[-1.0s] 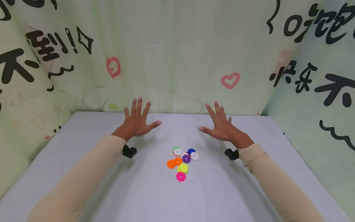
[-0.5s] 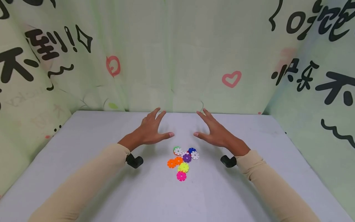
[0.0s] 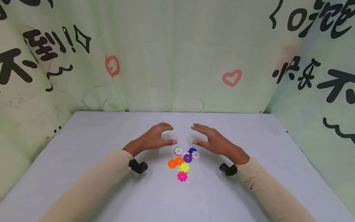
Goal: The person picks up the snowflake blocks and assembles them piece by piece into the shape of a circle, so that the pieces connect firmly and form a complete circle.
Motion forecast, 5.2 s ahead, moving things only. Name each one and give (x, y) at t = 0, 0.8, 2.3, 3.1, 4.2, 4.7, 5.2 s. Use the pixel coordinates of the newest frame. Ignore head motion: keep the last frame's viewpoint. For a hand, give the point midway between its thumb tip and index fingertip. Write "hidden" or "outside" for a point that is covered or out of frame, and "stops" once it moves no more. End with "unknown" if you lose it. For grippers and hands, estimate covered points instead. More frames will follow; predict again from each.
white snowflake block: (179, 151) (179, 152) (179, 148) (180, 144) (179, 139) (178, 143) (173, 139)
purple snowflake block: (187, 158) (187, 158) (189, 150) (187, 142) (185, 136) (183, 140) (179, 136)
left hand: (180, 135) (184, 145) (185, 145) (185, 140) (184, 136) (187, 139) (182, 135)
right hand: (197, 135) (192, 152) (193, 148) (193, 143) (192, 137) (190, 139) (190, 149)

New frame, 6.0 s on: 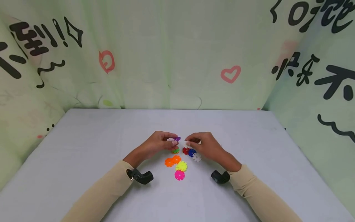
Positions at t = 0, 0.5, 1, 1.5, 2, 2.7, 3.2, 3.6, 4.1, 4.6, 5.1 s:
white snowflake block: (171, 142) (172, 143) (173, 144) (175, 142) (175, 147) (169, 149) (168, 152) (168, 152) (169, 153) (170, 154) (172, 155)
white snowflake block: (185, 144) (186, 137) (187, 139) (186, 136) (184, 137) (177, 138) (175, 140) (175, 140) (177, 143) (178, 144) (180, 144)
white snowflake block: (196, 157) (196, 157) (196, 157) (196, 157) (196, 157) (196, 157) (197, 156) (197, 155) (192, 148) (189, 143) (186, 142)
right hand: (190, 143) (192, 137) (192, 137) (190, 134) (190, 134) (195, 143) (199, 154) (200, 154) (195, 146) (194, 142) (193, 142)

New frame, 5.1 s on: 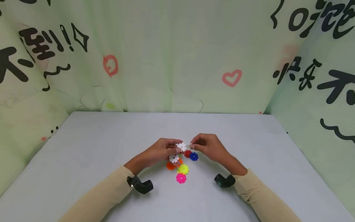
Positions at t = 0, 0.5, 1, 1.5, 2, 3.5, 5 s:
white snowflake block: (174, 158) (174, 157) (173, 160) (175, 160) (165, 158) stops
white snowflake block: (182, 147) (182, 146) (179, 148) (173, 145) (169, 146) (169, 150) (171, 148)
white snowflake block: (189, 145) (188, 145) (186, 146) (178, 141) (173, 141) (174, 144) (176, 141)
blue snowflake block: (194, 157) (194, 157) (194, 157) (194, 156) (194, 157) (187, 144) (183, 140)
left hand: (187, 145) (187, 145) (186, 146) (184, 143) (178, 141) (183, 141) (183, 141)
right hand: (195, 145) (194, 146) (194, 142) (197, 152) (198, 156) (193, 142) (191, 139)

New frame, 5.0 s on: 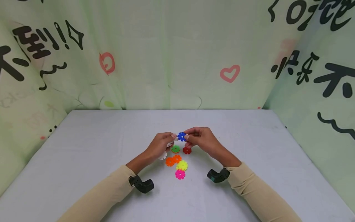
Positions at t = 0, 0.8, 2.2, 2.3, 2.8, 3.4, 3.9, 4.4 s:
white snowflake block: (163, 155) (162, 157) (160, 160) (160, 160) (160, 161) (159, 162) stops
blue snowflake block: (181, 136) (179, 138) (172, 138) (173, 138) (174, 140) (174, 142) stops
red snowflake block: (187, 150) (187, 150) (186, 150) (187, 150) (187, 151) (186, 146) (184, 140) (181, 142)
right hand: (189, 135) (186, 137) (190, 149) (191, 149) (192, 150) (191, 144) (189, 139) (187, 141)

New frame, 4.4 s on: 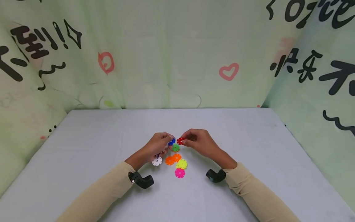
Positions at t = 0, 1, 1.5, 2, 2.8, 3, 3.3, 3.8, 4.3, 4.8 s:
white snowflake block: (157, 161) (161, 163) (157, 159) (160, 161) (163, 162) (163, 162) (164, 163) (166, 164) stops
purple snowflake block: (159, 155) (162, 156) (159, 152) (159, 154) (160, 156) (161, 156) (161, 156) (163, 158) stops
white snowflake block: hidden hidden (162, 146) (161, 147) (160, 150) (161, 150) (161, 150) (162, 152) stops
red snowflake block: (180, 141) (179, 140) (174, 135) (172, 135) (170, 135) (171, 135) (171, 135) (173, 137) stops
green snowflake block: (175, 147) (175, 147) (175, 147) (174, 148) (176, 149) (178, 149) (182, 144) (183, 136) (181, 135) (180, 135)
left hand: (179, 138) (182, 138) (176, 133) (174, 132) (177, 133) (177, 132) (177, 132) (179, 136) stops
right hand: (187, 140) (185, 140) (187, 140) (180, 146) (181, 148) (184, 147) (187, 141) (188, 134) stops

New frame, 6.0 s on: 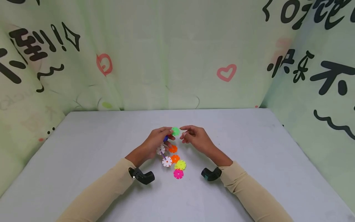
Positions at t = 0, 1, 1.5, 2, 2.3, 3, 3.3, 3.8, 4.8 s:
white snowflake block: (167, 162) (163, 160) (163, 163) (164, 164) (163, 168) (164, 170) (164, 170) (165, 169) (171, 166)
purple snowflake block: (164, 155) (159, 155) (159, 159) (160, 159) (159, 162) (161, 164) (161, 164) (162, 163) (167, 161)
white snowflake block: (161, 150) (155, 150) (155, 154) (157, 154) (156, 156) (157, 158) (157, 158) (158, 158) (163, 156)
white snowflake block: hidden (155, 144) (156, 147) (157, 148) (158, 150) (159, 151) (159, 151) (160, 151) (163, 150)
blue snowflake block: (165, 139) (158, 138) (159, 142) (161, 143) (162, 145) (163, 146) (163, 146) (163, 146) (166, 144)
red snowflake block: (170, 136) (162, 134) (162, 138) (164, 139) (165, 141) (166, 142) (166, 142) (167, 142) (169, 139)
green snowflake block: (175, 131) (167, 131) (167, 133) (168, 134) (170, 137) (171, 138) (172, 139) (172, 138) (174, 134)
orange snowflake block: (173, 149) (173, 148) (174, 149) (178, 146) (179, 141) (178, 137) (178, 137) (179, 136) (178, 132)
left hand: (179, 130) (171, 131) (171, 131) (173, 132) (174, 134) (176, 135) (176, 135) (176, 135) (177, 131)
right hand: (187, 132) (178, 147) (179, 148) (183, 144) (183, 140) (185, 136) (185, 137) (186, 136) (184, 134)

